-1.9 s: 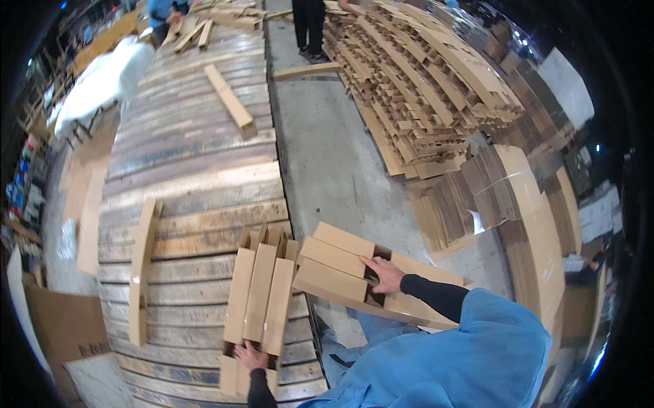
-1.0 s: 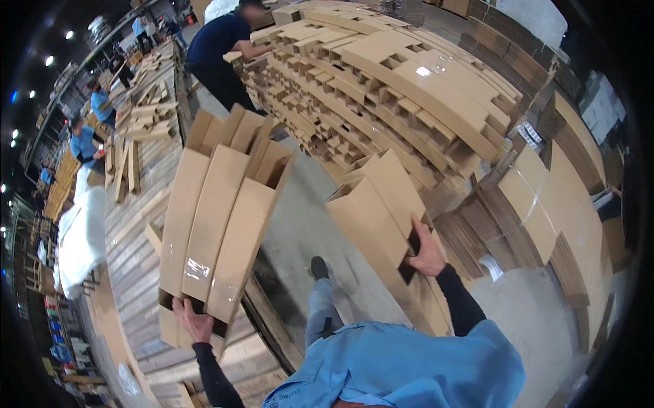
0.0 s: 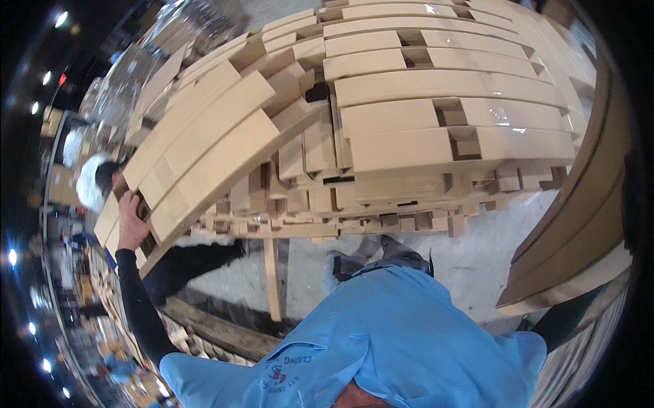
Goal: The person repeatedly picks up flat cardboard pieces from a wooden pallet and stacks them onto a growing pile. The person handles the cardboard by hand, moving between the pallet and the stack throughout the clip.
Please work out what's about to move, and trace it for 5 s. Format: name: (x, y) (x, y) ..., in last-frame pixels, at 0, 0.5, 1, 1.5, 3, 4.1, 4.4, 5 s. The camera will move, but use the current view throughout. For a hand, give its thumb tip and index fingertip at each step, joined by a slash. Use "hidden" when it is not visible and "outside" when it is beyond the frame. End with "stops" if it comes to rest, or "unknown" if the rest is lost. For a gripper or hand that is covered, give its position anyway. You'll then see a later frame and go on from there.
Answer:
bundle of three cardboard sleeves: (199, 153) (218, 131) (221, 129) (225, 137) stops
pair of cardboard sleeves: (585, 219) (493, 345) (438, 363) (234, 183) (231, 210) (225, 215) (227, 206) (220, 193)
left hand: (151, 215)/(137, 197) (183, 155)/(184, 137) (195, 144)/(191, 125) (138, 141)/(158, 134) (135, 220)/(150, 206) (153, 242)/(160, 236) (186, 232)/(188, 228) (180, 233)/(185, 221)
right hand: (568, 268)/(593, 224) (445, 379)/(526, 346) (385, 383)/(496, 343) (294, 278)/(297, 162) (197, 217)/(178, 193) (182, 221)/(178, 215) (185, 222)/(177, 214) (228, 210)/(209, 200)

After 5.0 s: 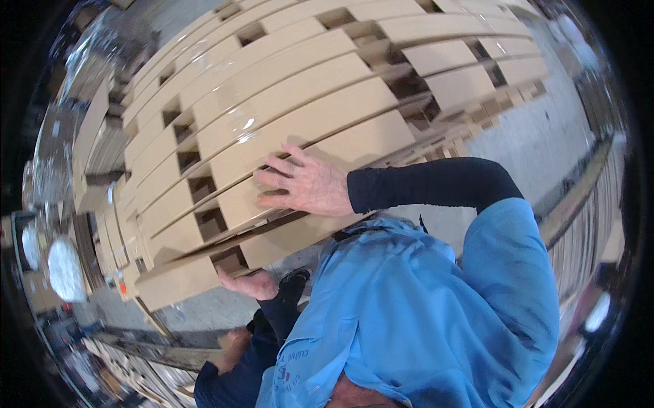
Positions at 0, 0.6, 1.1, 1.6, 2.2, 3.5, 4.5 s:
pair of cardboard sleeves: (281, 178) (300, 172) (328, 170) (326, 169) (333, 165) stops
long cardboard sleeve: (271, 248) (267, 254) (283, 265) (321, 242) (327, 240) (554, 39) hidden
left hand: (218, 268)/(213, 252) (219, 274)/(217, 257) (238, 280)/(221, 275) (282, 253)/(257, 248) (290, 246)/(269, 243) (523, 142)/(517, 132) (547, 199)/(541, 190)
right hand: (295, 198)/(265, 195) (373, 164)/(338, 145) (347, 162)/(331, 141) (337, 146)/(315, 135) (351, 151)/(330, 134) (560, 82)/(563, 64) (520, 313)/(506, 311)

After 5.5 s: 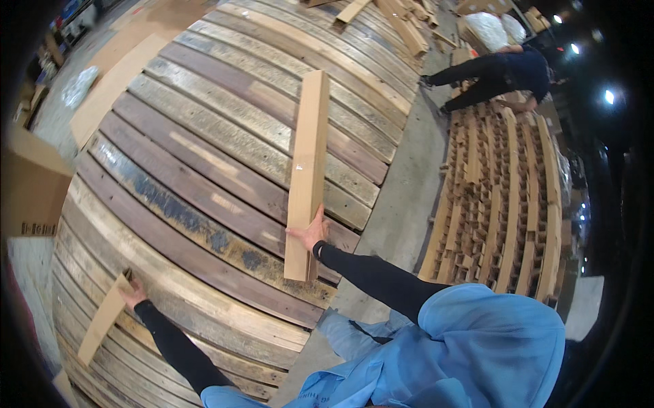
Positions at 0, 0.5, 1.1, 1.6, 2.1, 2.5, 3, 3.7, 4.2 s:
long cardboard sleeve: hidden hidden hidden (552, 302) (552, 302) (552, 302) (546, 303) (546, 319) hidden
long cardboard sleeve: (309, 173) (359, 199) (523, 169) (560, 250) (566, 273) (559, 280) (564, 287) (566, 285) hidden
long cardboard sleeve: (104, 316) (145, 286) (540, 158) (596, 257) (601, 266) (595, 275) (587, 281) (586, 259) hidden
left hand: (116, 286)/(122, 281) (198, 293)/(178, 300) (466, 261)/(455, 236) (552, 252)/(552, 243) (565, 260)/(567, 258) (555, 262)/(556, 263) (548, 274)/(551, 275) (548, 284)/(551, 283) (514, 202)/(514, 197)
right hand: (287, 232)/(326, 206) (384, 237)/(359, 237) (511, 266)/(497, 231) (554, 266)/(551, 254) (566, 279)/(566, 285) (557, 305)/(555, 316) (549, 304)/(544, 312) (543, 332)/(543, 333) (587, 277)/(591, 281)

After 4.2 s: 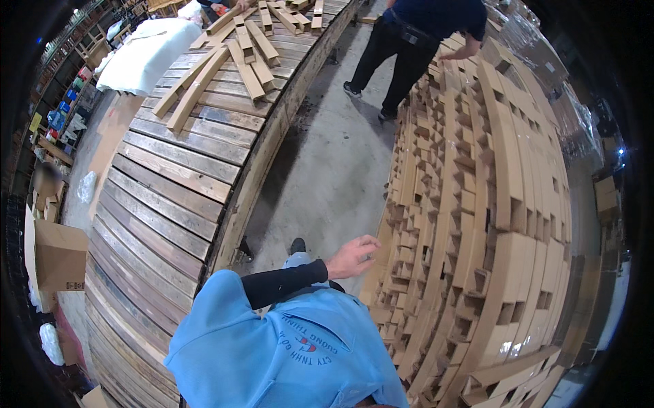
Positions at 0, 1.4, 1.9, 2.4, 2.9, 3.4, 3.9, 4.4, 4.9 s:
bundle of four cardboard sleeves: (248, 66) (248, 66) (255, 67) (254, 76) (256, 80) (246, 92) (251, 59) (444, 87) (564, 266)
left hand: (372, 260)/(376, 251) (197, 136)/(188, 130) (195, 114)/(189, 109) (246, 97)/(236, 100) (234, 96)/(235, 98) (221, 116)/(229, 120) (204, 124)/(213, 124) (346, 67)/(359, 78) (552, 211)/(546, 229)

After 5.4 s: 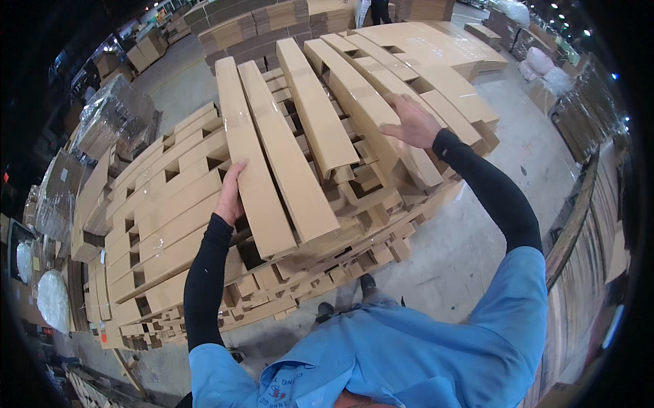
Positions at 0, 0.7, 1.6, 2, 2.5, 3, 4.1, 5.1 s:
bundle of four cardboard sleeves: (307, 133) (332, 138) (329, 114) stops
left hand: (242, 161)/(257, 164) (277, 143)/(284, 145) (281, 239)/(255, 227) (312, 369)/(304, 366) outside outside outside outside
right hand: (382, 127)/(392, 94) (356, 155)/(359, 121) (455, 160)/(444, 118) (379, 171)/(358, 133) (217, 383)/(196, 375) outside outside outside

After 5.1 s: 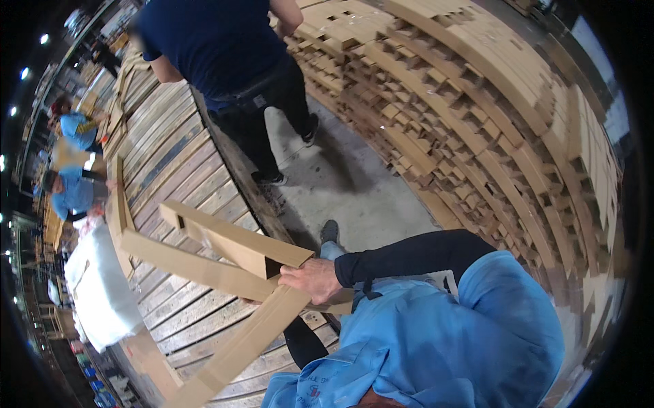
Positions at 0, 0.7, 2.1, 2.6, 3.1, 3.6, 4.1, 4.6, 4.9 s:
long cardboard sleeve: (209, 272) outside (541, 81) (546, 79) (546, 69) (549, 63) (549, 63) hidden hidden
pair of cardboard sleeves: (250, 291) (505, 109) (581, 85) (576, 92) (567, 85) (567, 85) (567, 85) hidden hidden
left hand: (253, 286)/(257, 276) (430, 42)/(436, 45) (537, 69)/(529, 67) (539, 73)/(542, 67) (549, 68)/(545, 69) (354, 159)/(348, 161) (339, 257)/(331, 255) (260, 221)/(252, 225) (280, 197)/(274, 203)
right hand: (311, 298)/(286, 283) (481, 206)/(513, 165) (552, 124)/(570, 124) (570, 165)/(573, 159) (574, 170)/(581, 169) (547, 115)/(537, 104) (567, 98)/(502, 99) outside/(249, 39) (277, 13)/(190, 49)

